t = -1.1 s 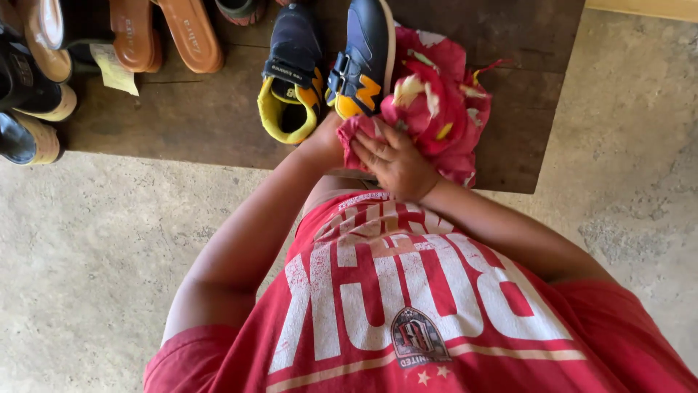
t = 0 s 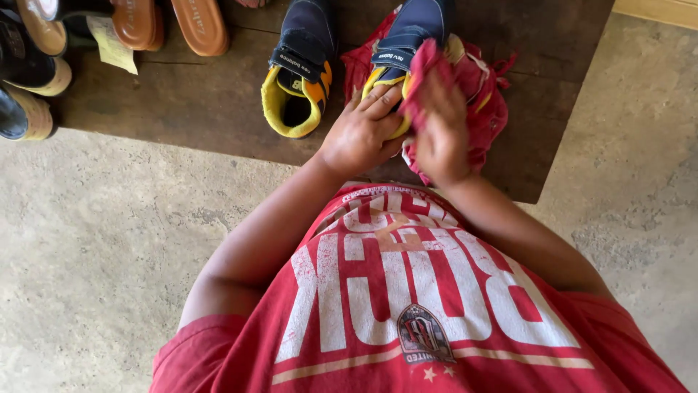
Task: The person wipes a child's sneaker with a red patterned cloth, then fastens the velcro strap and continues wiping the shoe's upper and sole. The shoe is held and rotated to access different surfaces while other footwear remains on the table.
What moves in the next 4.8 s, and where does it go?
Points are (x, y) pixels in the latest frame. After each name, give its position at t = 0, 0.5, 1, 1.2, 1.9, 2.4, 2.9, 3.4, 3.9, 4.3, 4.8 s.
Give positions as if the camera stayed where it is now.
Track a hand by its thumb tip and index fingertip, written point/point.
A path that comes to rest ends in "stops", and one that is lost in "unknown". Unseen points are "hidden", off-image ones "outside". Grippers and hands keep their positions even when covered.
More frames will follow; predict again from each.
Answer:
navy and yellow child's sneaker: (406, 60) (401, 91) (388, 101) (387, 116) (380, 107) (370, 109) (365, 95) (383, 95) (376, 108) (389, 91) (391, 88)
red patterned cloth: (464, 104) (455, 125) (449, 132) (439, 141) (449, 132) (435, 136) (413, 115) (437, 124) (456, 120) (444, 123) (443, 125)
left hand: (400, 147)/(400, 121) (386, 167)/(390, 138) (345, 133)/(369, 129) (356, 137)/(354, 132) (318, 110)/(351, 105) (320, 117)/(348, 110) (366, 137)/(333, 67) (387, 133)/(362, 66) (380, 129)/(358, 72) (378, 133)/(353, 75) (372, 136)/(346, 76)
right hand: (420, 124)/(411, 92) (408, 156)/(393, 131) (390, 175)/(375, 159) (459, 87)/(428, 72) (488, 62)/(471, 33) (458, 71)/(447, 59) (430, 110)/(417, 84) (425, 73)/(400, 59) (398, 91)/(376, 81) (452, 44)/(431, 34) (466, 49)/(452, 17)

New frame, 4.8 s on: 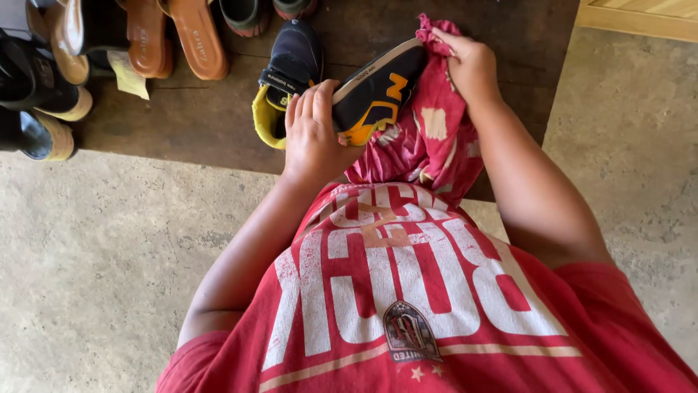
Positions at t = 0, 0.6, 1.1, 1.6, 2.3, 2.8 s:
navy and yellow child's sneaker: (377, 94) (373, 92) (381, 89) (358, 95) (342, 97) (353, 98)
red patterned cloth: (434, 131) (426, 125) (428, 112) (412, 133) (395, 126) (397, 133)
left hand: (362, 141)/(334, 84) (363, 134)/(325, 88) (373, 126)/(346, 74) (332, 114)/(347, 114) (310, 120)/(330, 131) (320, 121)/(335, 128)
right hand: (452, 58)/(436, 30) (444, 61)/(432, 57) (441, 71)/(441, 36) (420, 87)/(395, 60) (336, 159)/(313, 156) (340, 180)/(324, 176)

